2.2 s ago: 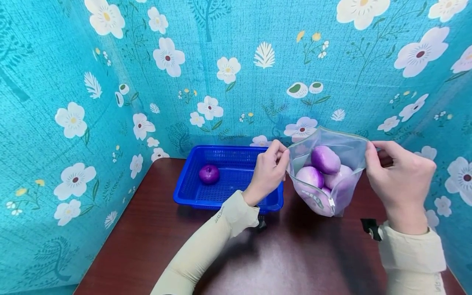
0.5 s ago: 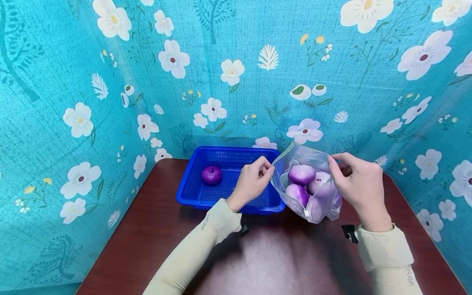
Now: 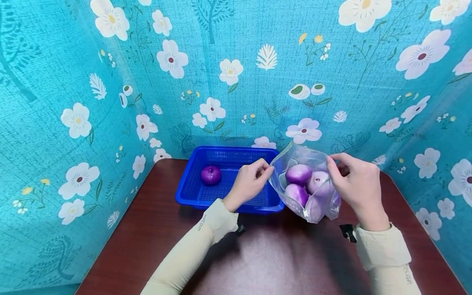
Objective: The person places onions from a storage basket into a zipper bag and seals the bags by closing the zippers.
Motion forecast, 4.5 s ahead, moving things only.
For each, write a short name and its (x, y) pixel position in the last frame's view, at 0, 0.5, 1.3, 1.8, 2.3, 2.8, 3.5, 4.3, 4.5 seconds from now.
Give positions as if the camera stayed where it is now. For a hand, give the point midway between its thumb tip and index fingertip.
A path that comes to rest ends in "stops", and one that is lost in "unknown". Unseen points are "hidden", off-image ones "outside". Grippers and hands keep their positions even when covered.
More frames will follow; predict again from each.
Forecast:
dark purple onion: (211, 175) (213, 174) (215, 172) (215, 172) (216, 173) (219, 170) (235, 161) (259, 158) (269, 160)
left hand: (275, 171) (239, 154) (222, 171) (220, 172) (221, 174) (226, 170) (241, 162) (264, 160) (274, 165)

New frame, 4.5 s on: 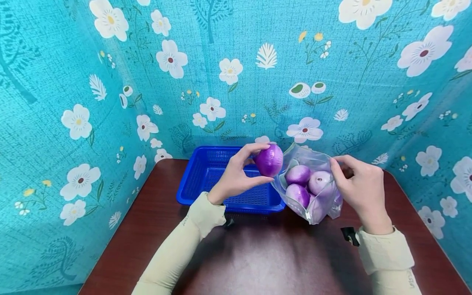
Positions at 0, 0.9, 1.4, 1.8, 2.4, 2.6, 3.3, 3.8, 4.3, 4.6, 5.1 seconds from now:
clear zipper bag of onions: (307, 185) (309, 185) (308, 186) (308, 185) (308, 185) (308, 185) (309, 184) (315, 171) (318, 164) stops
dark purple onion: (269, 160) (287, 174) (289, 180) (288, 182) (288, 182) (288, 182) (291, 185) (304, 167) (308, 151) (309, 144) (304, 147)
left hand: (274, 165) (295, 178) (293, 180) (284, 177) (273, 177) (273, 180) (275, 178) (287, 148) (298, 131) stops
right hand: (336, 162) (338, 163) (338, 162) (339, 162) (338, 163) (338, 163) (337, 160) (353, 140) (361, 127) (363, 125) (357, 128)

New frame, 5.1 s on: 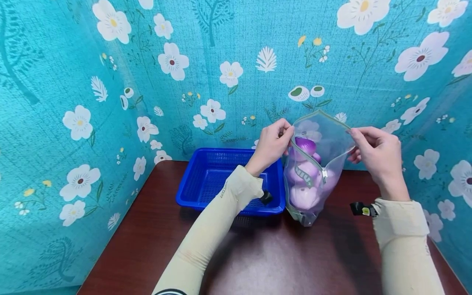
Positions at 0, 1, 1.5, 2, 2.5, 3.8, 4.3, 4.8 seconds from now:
clear zipper bag of onions: (315, 168) (319, 169) (327, 171) stops
dark purple onion: (303, 149) (310, 147) (339, 158) (336, 158) (338, 161) hidden hidden hidden
left hand: (298, 132) (321, 160) (306, 137) (299, 135) (294, 140) (293, 140) (293, 143) (292, 136)
right hand: (355, 131) (365, 130) (393, 129) (388, 140) (394, 138) (305, 134) (299, 133) (298, 133)

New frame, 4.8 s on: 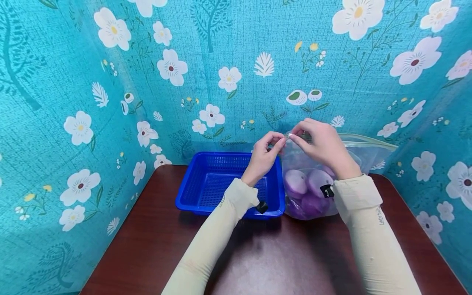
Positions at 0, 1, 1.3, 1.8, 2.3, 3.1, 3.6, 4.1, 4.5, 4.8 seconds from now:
right hand: (296, 137) (296, 137) (297, 137) (302, 137) (310, 139) (324, 140) (331, 141) (338, 142) (344, 142) (349, 142)

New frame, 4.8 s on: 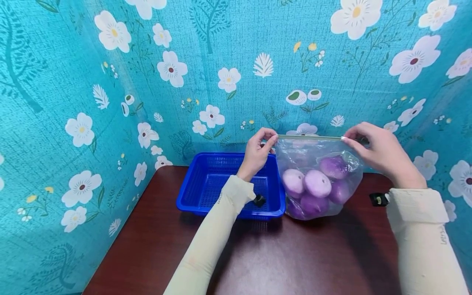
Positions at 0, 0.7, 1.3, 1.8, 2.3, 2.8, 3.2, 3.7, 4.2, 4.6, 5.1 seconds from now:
clear zipper bag of onions: (321, 175) (320, 174) (319, 174) (319, 174) (319, 174) (320, 172) (324, 171) (315, 172) (307, 172) (307, 172) (304, 174)
dark purple onion: (334, 167) (332, 167) (332, 166) (332, 166) (331, 165) (333, 164) (337, 164) (318, 155) (307, 154) (304, 155) (300, 156)
left hand: (282, 136) (280, 136) (278, 136) (276, 136) (276, 135) (282, 133) (286, 138) (295, 161) (288, 159) (288, 160) (285, 162)
right hand: (348, 141) (360, 141) (373, 141) (381, 142) (381, 143) (384, 143) (385, 136) (349, 122) (333, 159) (333, 182) (330, 182)

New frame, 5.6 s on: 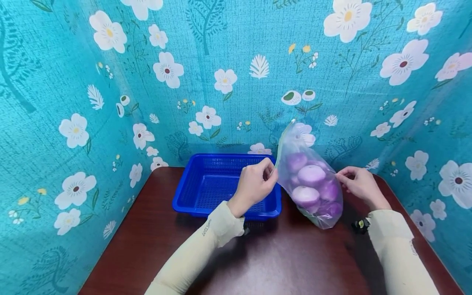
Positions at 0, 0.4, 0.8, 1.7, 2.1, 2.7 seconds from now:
clear zipper bag of onions: (308, 179) (321, 183) (330, 186) (339, 187) (335, 189) (333, 191)
dark purple onion: (296, 162) (305, 169) (313, 173) (322, 177) (318, 181) (317, 182)
left hand: (278, 173) (285, 189) (296, 197) (305, 215) (300, 221) (298, 225)
right hand: (341, 177) (353, 174) (364, 170) (375, 170) (365, 173) (362, 175)

